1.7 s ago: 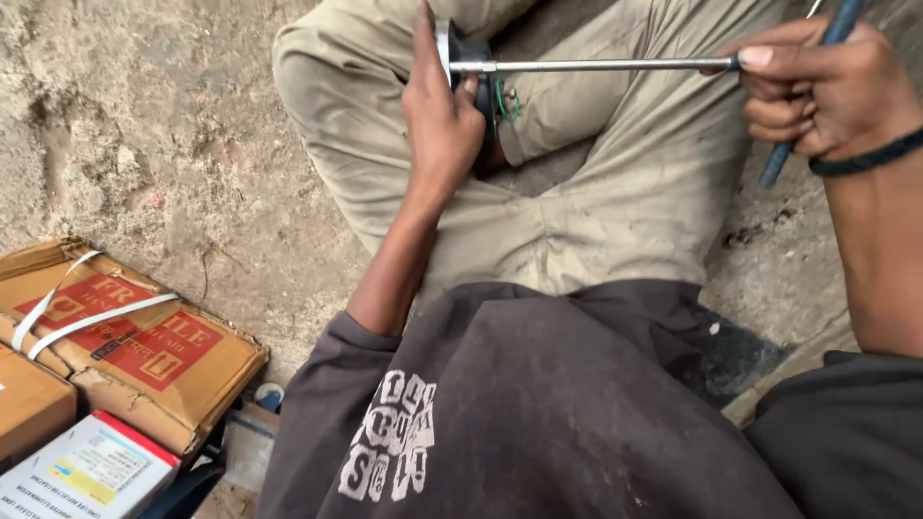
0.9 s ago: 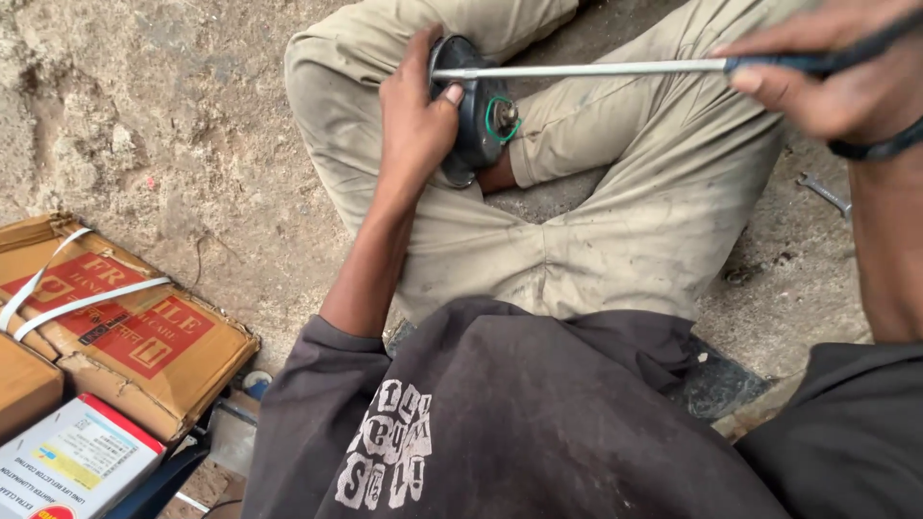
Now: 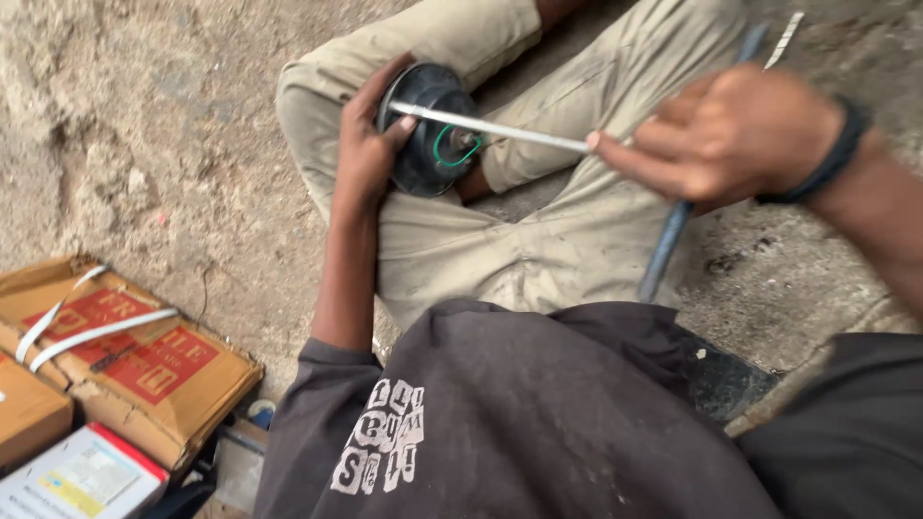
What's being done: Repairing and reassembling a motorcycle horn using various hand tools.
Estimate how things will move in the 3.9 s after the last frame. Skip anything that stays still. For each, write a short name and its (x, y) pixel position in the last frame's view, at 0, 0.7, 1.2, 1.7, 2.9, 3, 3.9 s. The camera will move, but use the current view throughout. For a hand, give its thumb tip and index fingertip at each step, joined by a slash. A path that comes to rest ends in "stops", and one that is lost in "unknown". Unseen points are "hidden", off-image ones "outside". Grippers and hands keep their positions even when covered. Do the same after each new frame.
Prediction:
round black horn with chrome grille: (430, 130) (491, 111) (502, 110) (512, 102) (510, 88) (521, 88) (530, 101)
T-handle socket wrench: (555, 141) (691, 190) (764, 212) (831, 238) (798, 57) (790, 52) (730, 131)
left hand: (413, 134)/(410, 60) (502, 119)/(462, 77) (519, 117)/(463, 82) (534, 116)/(486, 65) (577, 130)/(476, 48) (583, 136)/(487, 47) (586, 138)/(499, 64)
right hand: (644, 140)/(602, 135) (699, 207)/(696, 187) (768, 258)/(741, 238) (805, 283)/(781, 273) (771, 101)/(780, 93) (761, 103)/(777, 94) unknown

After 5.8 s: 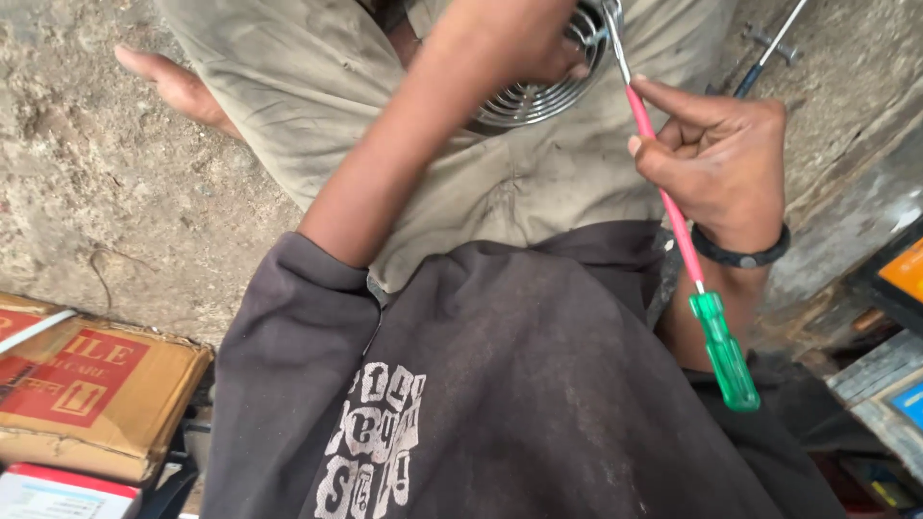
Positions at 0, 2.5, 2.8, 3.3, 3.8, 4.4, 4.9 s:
round black horn with chrome grille: (545, 69) (527, 84) (536, 76) (520, 59) (518, 66) (523, 78) (535, 69)
long red screwdriver with green handle: (675, 216) (638, 214) (612, 216) (630, 171) (680, 120) (717, 139) (692, 166)
left hand: (560, 55)/(544, 16) (541, 66)/(514, 64) (537, 102)/(528, 52) (533, 103)/(521, 29) (531, 90)/(506, 12) (534, 79)/(506, 44) (549, 95)/(535, 22)
right hand: (634, 142)/(641, 83) (628, 304)/(629, 240) (618, 311)/(615, 251) (658, 234)/(654, 201) (748, 176)/(721, 146) (733, 203)/(709, 171) (697, 239)/(678, 205)

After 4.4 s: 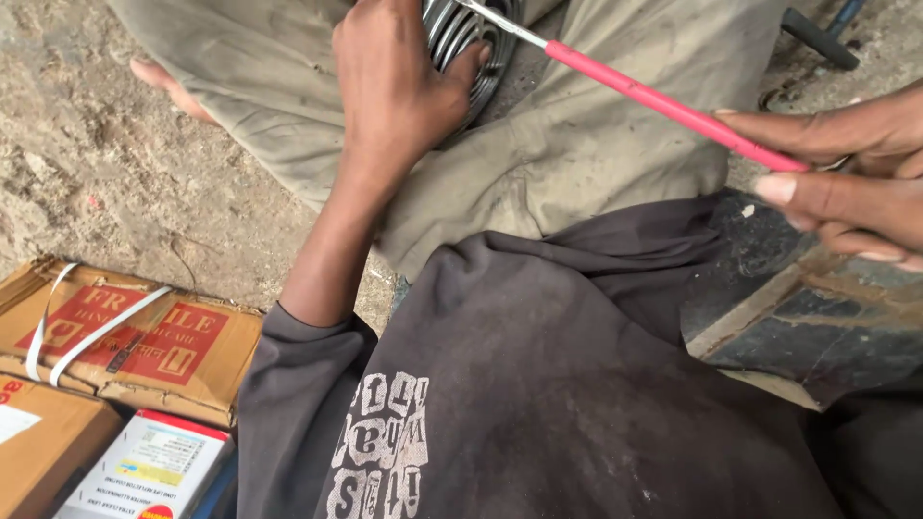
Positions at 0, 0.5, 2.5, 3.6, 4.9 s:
round black horn with chrome grille: (464, 50) (467, 41) (480, 20) (426, 9) (415, 19)
long red screwdriver with green handle: (692, 120) (656, 160) (646, 133) hidden outside
small steel spanner: hidden hidden hidden (422, 82) (469, 57)
left hand: (475, 50)/(425, 17) (488, 73)/outside (527, 121)/(536, 74) (426, 80)/(420, 65) (447, 143)/(437, 122)
right hand: (755, 188)/(726, 142) (705, 236)/(683, 189) (909, 18)/(872, 18) (713, 154)/(752, 109) (540, 63)/(576, 44)

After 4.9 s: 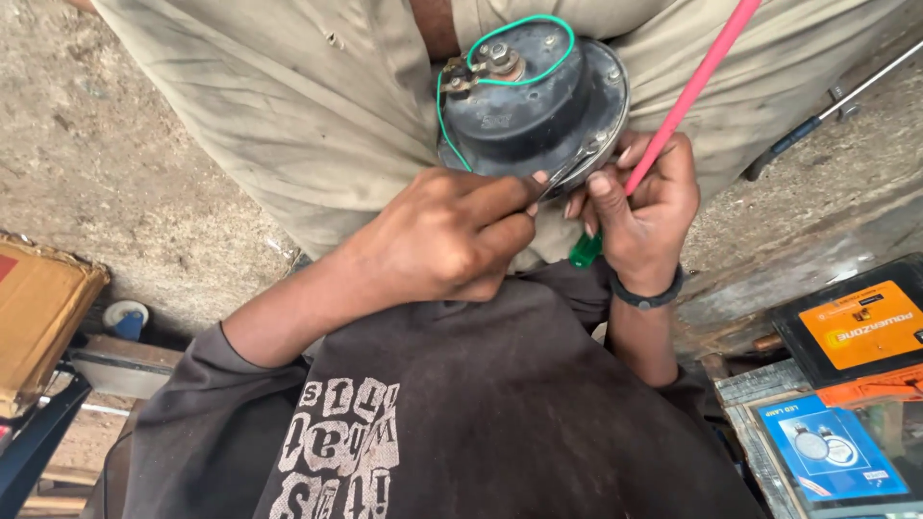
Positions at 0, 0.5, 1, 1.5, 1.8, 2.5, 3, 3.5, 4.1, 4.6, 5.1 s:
round black horn with chrome grille: (534, 108) (519, 102) (520, 91) (534, 98) (519, 90) (512, 86) (514, 92) (515, 91) (517, 85) (506, 96) (502, 80)
long red screwdriver with green handle: (689, 94) (657, 82) (662, 83) (658, 91) (653, 86) (649, 84) (640, 93) (636, 93) (640, 90) (625, 97) (628, 62)
small steel spanner: (568, 167) (563, 157) (532, 166) (500, 65) (517, 83) (549, 120) (567, 141) hidden hidden hidden hidden
left hand: (505, 238)/(509, 221) (515, 257)/(512, 237) (512, 181)/(510, 161) (525, 85)/(527, 80) (516, 178)/(544, 118) (538, 184)/(562, 142) (542, 202)/(556, 143) (544, 195)/(564, 130) (537, 188)/(559, 131) (532, 172)/(553, 125) (540, 179)/(558, 119)
right hand: (602, 173)/(632, 164) (585, 170)/(616, 153) (591, 174)/(622, 155) (591, 174)/(622, 155) (588, 170)/(619, 151) (584, 172)/(613, 152) (578, 173)/(610, 149) (577, 175)/(604, 148) (570, 174)/(600, 156) (554, 170)/(591, 152) (539, 169)/(585, 143)

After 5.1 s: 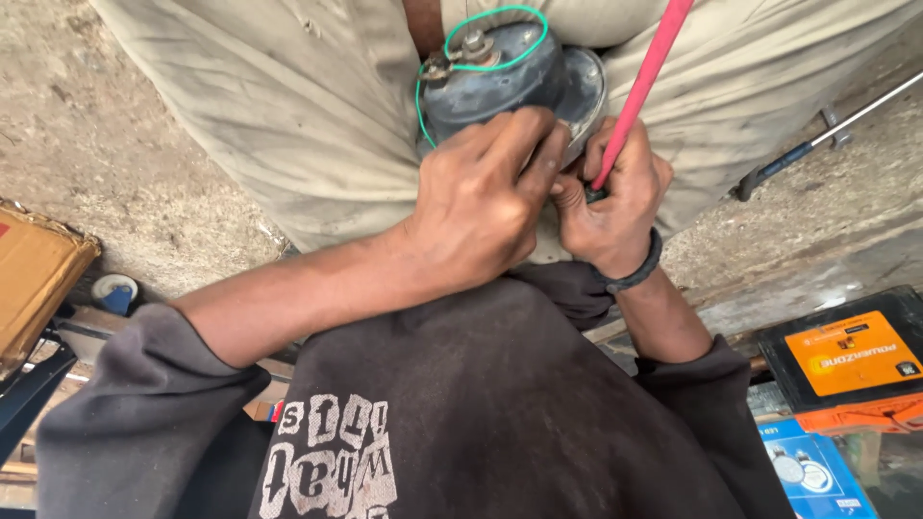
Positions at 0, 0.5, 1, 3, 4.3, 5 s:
round black horn with chrome grille: (508, 84) (502, 90) (538, 95) (525, 108) (494, 96) (601, 54)
long red screwdriver with green handle: (646, 75) (627, 92) (600, 111) (661, 268) (706, 75) (738, 256)
left hand: (541, 190)/(565, 129) (541, 189)/(562, 125) (512, 154)/(544, 106) (529, 85)/(510, 42) (545, 67)/(532, 48) (592, 58)/outside
right hand: (541, 179)/(592, 155) (538, 167)/(588, 155) (571, 210)/(588, 161) (661, 357)/(661, 296) (838, 55)/outside (749, 400)/(763, 327)

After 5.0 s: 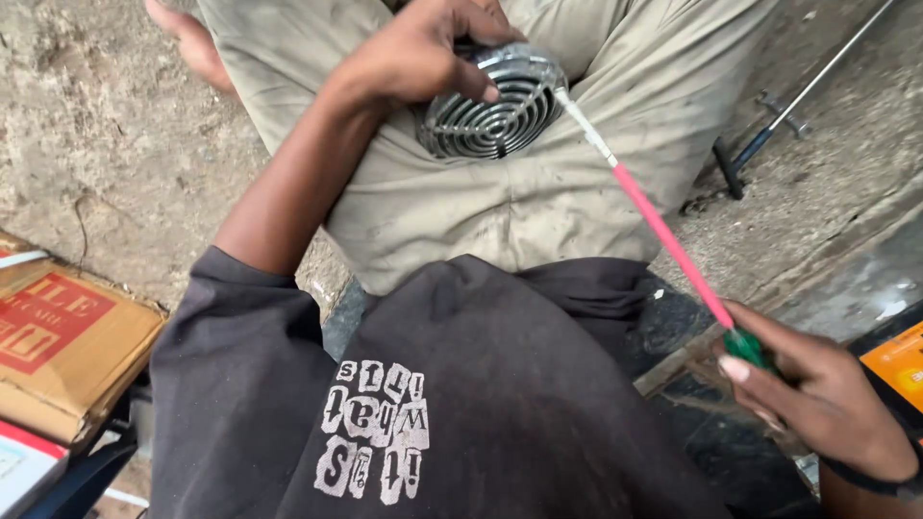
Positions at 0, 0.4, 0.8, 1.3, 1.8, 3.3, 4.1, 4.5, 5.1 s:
round black horn with chrome grille: (493, 104) (504, 103) (505, 105) (507, 105) (508, 94) (502, 98) (507, 88) (510, 92) (515, 99)
long red screwdriver with green handle: (672, 245) (646, 228) (640, 211) (637, 223) (641, 196) (596, 233) (630, 183) (641, 188) (642, 178)
left hand: (487, 105)/(523, 53) (493, 98)/(516, 57) (496, 96)/(499, 66) (499, 111)/(530, 67) (495, 101)/(519, 57) (491, 98)/(525, 53) (486, 86)/(492, 49) (496, 89)/(507, 54) (499, 92)/(536, 50)
right hand: (728, 370)/(721, 304) (700, 332)/(699, 263) (709, 316)/(675, 258) (710, 319)/(682, 278) (704, 298)/(685, 259) (643, 327)/(617, 289) (664, 273)/(660, 238) (691, 265)/(687, 230) (690, 271)/(693, 227)

